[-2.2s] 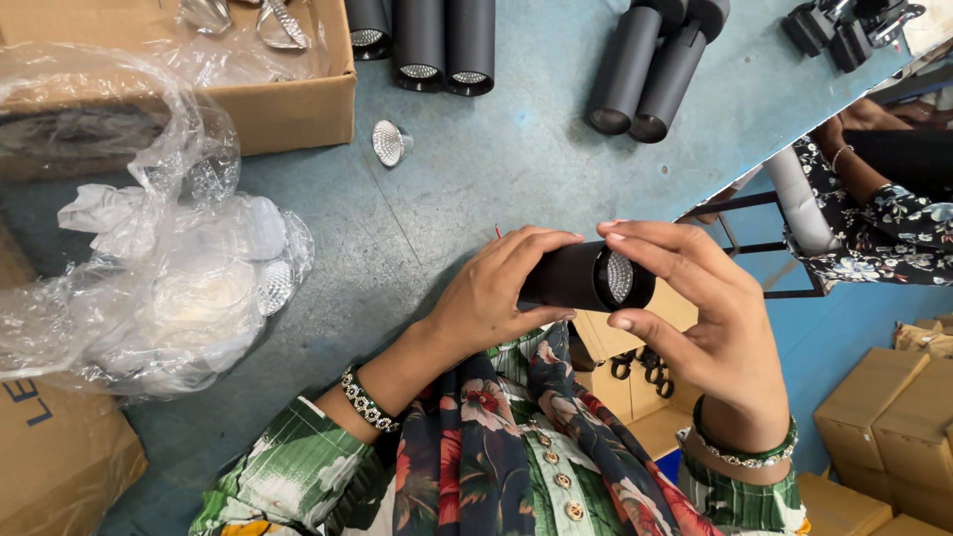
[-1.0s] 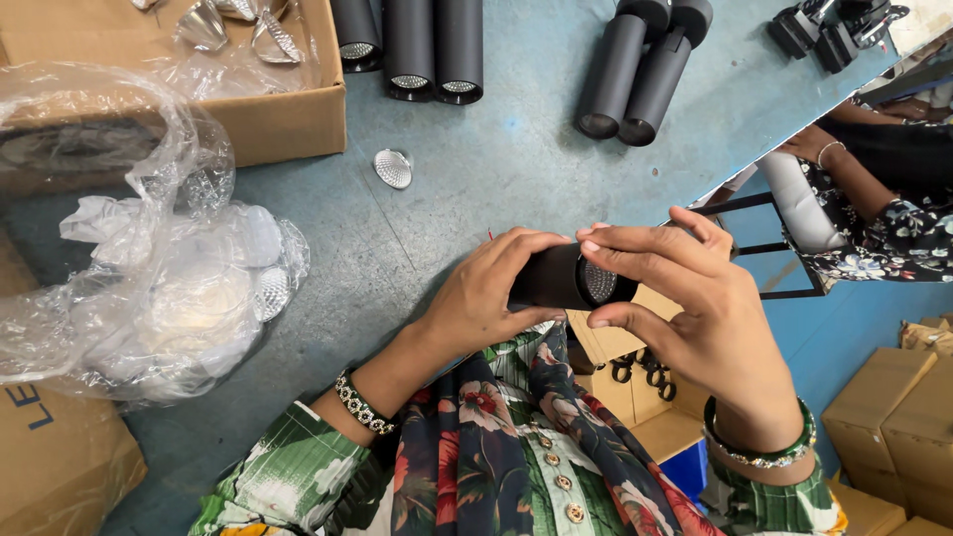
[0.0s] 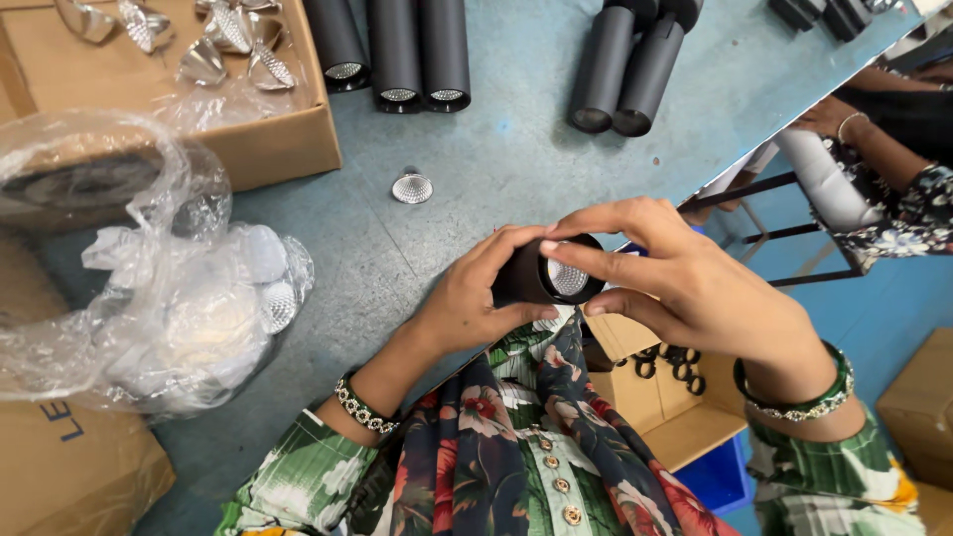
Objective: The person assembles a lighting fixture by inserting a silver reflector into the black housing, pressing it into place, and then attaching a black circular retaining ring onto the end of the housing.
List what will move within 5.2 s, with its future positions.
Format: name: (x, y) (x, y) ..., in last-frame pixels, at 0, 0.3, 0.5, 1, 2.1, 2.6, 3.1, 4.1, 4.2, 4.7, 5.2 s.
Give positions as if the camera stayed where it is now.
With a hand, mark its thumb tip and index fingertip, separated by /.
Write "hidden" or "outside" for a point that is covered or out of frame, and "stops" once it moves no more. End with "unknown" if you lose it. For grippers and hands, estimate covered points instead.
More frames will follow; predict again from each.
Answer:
black cylindrical light housing with reflector: (536, 274) (534, 277) (532, 276) (534, 277) (527, 288) (519, 277) (529, 254) (535, 243) (534, 242) (536, 246) (537, 252)
black retaining ring: (570, 268) (571, 271) (571, 271) (571, 270) (549, 278) (548, 239) (559, 204) (561, 185) (559, 185) (559, 190) (558, 198)
left hand: (557, 315)/(548, 228) (554, 317)/(549, 233) (557, 321)/(553, 234) (556, 324)/(552, 230) (536, 346)/(553, 234) (520, 316)/(557, 241) (522, 289)/(560, 225) (527, 160)/(558, 155) (528, 161)/(565, 157) (528, 162)/(552, 163) (532, 169)/(556, 180)
right hand: (598, 308)/(552, 251) (613, 302)/(549, 262) (605, 309)/(548, 260) (603, 309)/(547, 265) (530, 322)/(592, 240) (508, 287)/(565, 203) (518, 249)/(565, 175) (525, 225)/(573, 167) (525, 231)/(572, 165) (524, 233)/(570, 170) (525, 241)/(569, 176)

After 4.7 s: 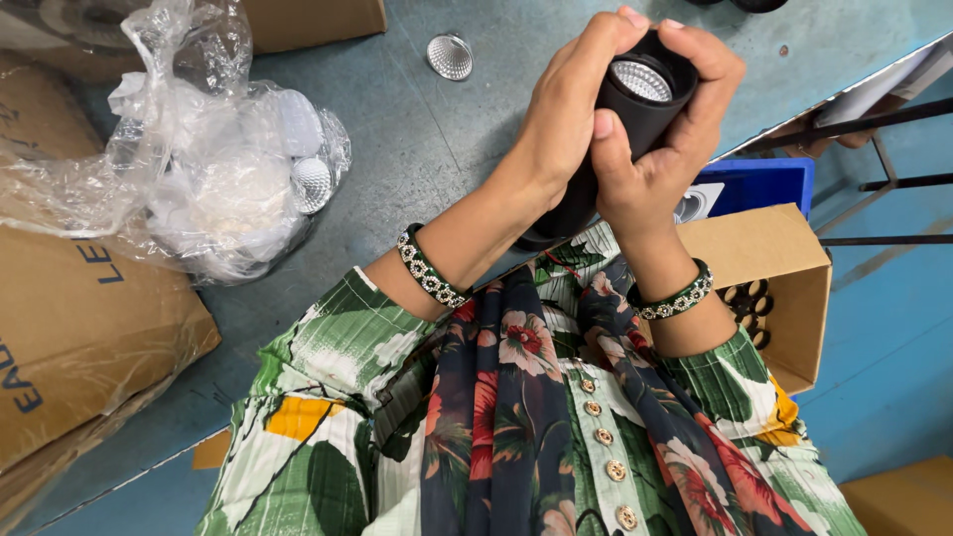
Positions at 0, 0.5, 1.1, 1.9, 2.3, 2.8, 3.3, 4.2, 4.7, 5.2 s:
black cylindrical light housing with reflector: (608, 143) (607, 148) (613, 152) (638, 142) (648, 168) (619, 198) (621, 197) (600, 205) (598, 196) (607, 177)
black retaining ring: (651, 67) (649, 77) (649, 86) (633, 111) (655, 137) (611, 35) (675, 58) (675, 64) (686, 93) (696, 102)
left hand: (616, 25)/(647, 37) (620, 34)/(649, 57) (624, 42)/(644, 64) (666, 184)/(641, 47) (703, 187)/(670, 87) outside (610, 53)/outside (643, 147)/outside (616, 133)/(686, 72) (631, 143)/(695, 94)
right hand: (596, 118)/(672, 37) (596, 127)/(668, 47) (598, 131)/(672, 52) (550, 164)/(649, 69) (553, 174)/(625, 101) (552, 196)/(635, 117) (549, 198)/(633, 126) (531, 232)/(575, 167) (529, 234)/(562, 179) (533, 215)/(586, 147)

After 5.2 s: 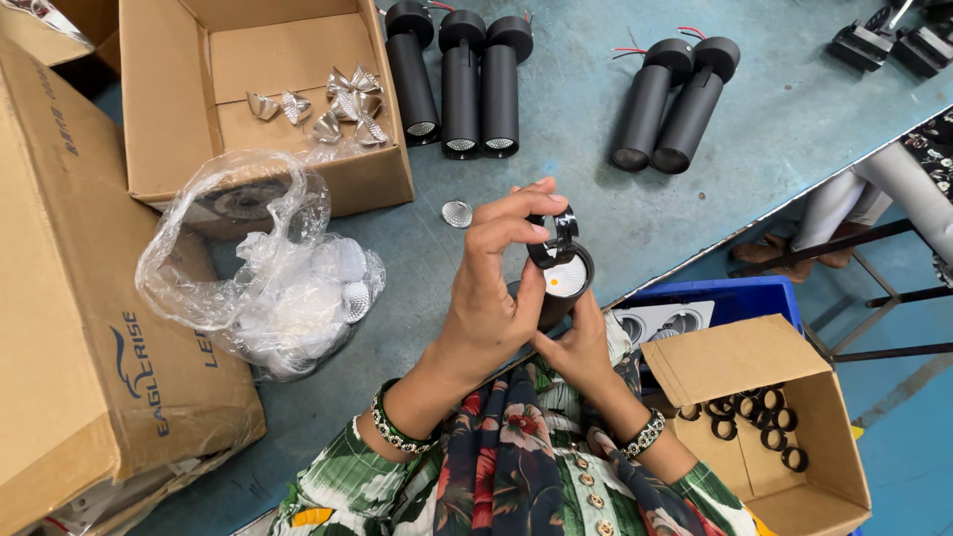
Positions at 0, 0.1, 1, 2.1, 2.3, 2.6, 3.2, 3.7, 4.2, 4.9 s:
black retaining ring: hidden hidden hidden (755, 373) (766, 358) (682, 345) (594, 306) (573, 291) (560, 283) (554, 272)
left hand: (537, 260)/(535, 232) (538, 257)/(537, 231) (660, 425)/(681, 362) (679, 408)/(695, 374) (722, 397)/(751, 330) (679, 400)/(699, 312) (611, 358)/(582, 272) (587, 342)/(563, 258) (570, 321)/(543, 251) (570, 305)/(534, 244)
right hand: (524, 323)/(555, 271) (524, 328)/(565, 270) (645, 376)/(628, 362) (778, 395)/(783, 387) (798, 388)/(799, 352) (721, 362)/(712, 326) (638, 312)/(625, 282) (603, 313)/(602, 285) (591, 285)/(582, 266) (589, 268)/(573, 247)

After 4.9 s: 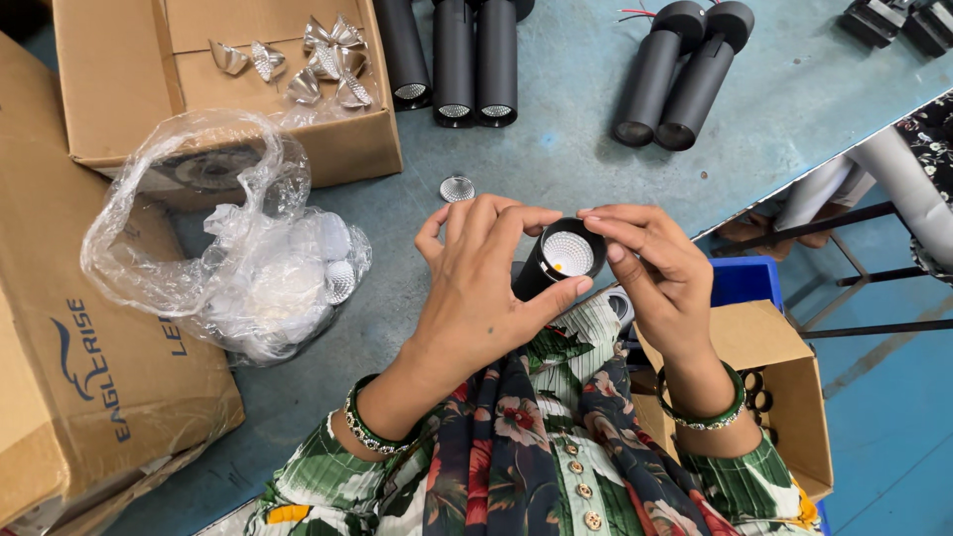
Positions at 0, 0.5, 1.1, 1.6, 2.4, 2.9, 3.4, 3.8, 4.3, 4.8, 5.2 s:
black cylindrical light housing with reflector: (548, 268) (548, 268) (549, 271) (555, 278) (577, 315) (594, 309) (579, 259) (572, 250) (561, 250) (558, 275) (552, 275)
black retaining ring: (570, 250) (570, 252) (570, 256) (574, 262) (616, 287) (666, 277) (593, 231) (580, 221) (577, 221) (577, 259) (569, 261)
left hand: (589, 289)/(550, 217) (589, 287)/(551, 219) (587, 296)/(550, 225) (607, 325)/(542, 231) (663, 310)/(629, 248) (705, 286)/(666, 247) (619, 255)/(591, 197) (618, 260)/(568, 186) (614, 252)/(565, 183) (594, 301)/(559, 219) (594, 296)/(551, 222)
right hand: (608, 246)/(592, 223) (610, 248)/(592, 226) (596, 271)/(593, 256) (570, 314)/(598, 240) (536, 351)/(571, 286) (542, 340)/(585, 278) (537, 276)/(598, 212) (561, 241)/(610, 216) (592, 233)/(607, 224) (549, 297)/(617, 251) (538, 297)/(603, 277)

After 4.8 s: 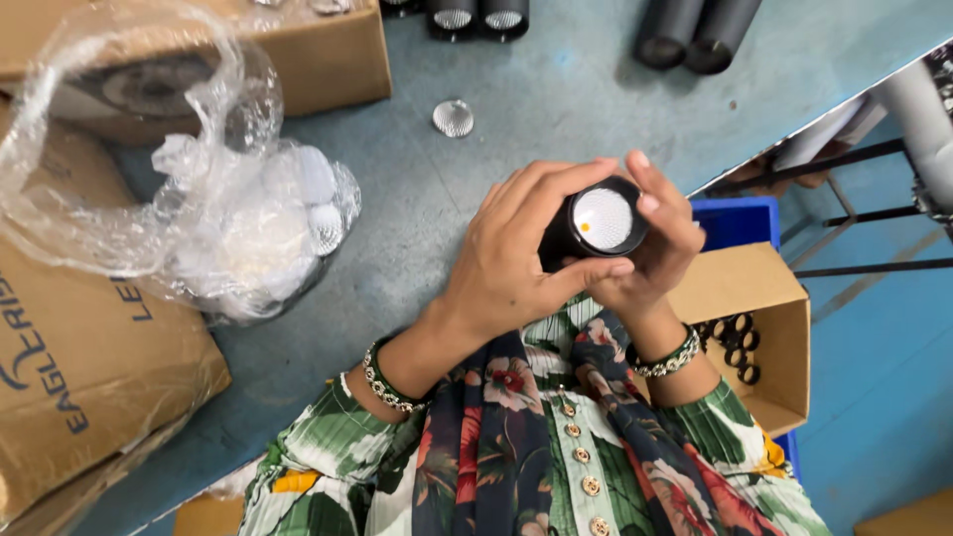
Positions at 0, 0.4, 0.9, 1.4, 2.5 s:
black cylindrical light housing with reflector: (584, 232) (574, 231) (578, 230) (589, 256) (588, 256)
black retaining ring: (609, 216) (597, 217) (597, 211) (607, 252) (609, 242)
left hand: (628, 268)/(597, 166) (623, 260)/(585, 169) (564, 208)/(582, 163) (602, 266)/(600, 209) (584, 229)/(585, 211)
right hand: (567, 256)/(655, 207) (552, 254)/(633, 237) (553, 254)/(632, 235) (558, 255)/(630, 278) (577, 281)/(636, 248)

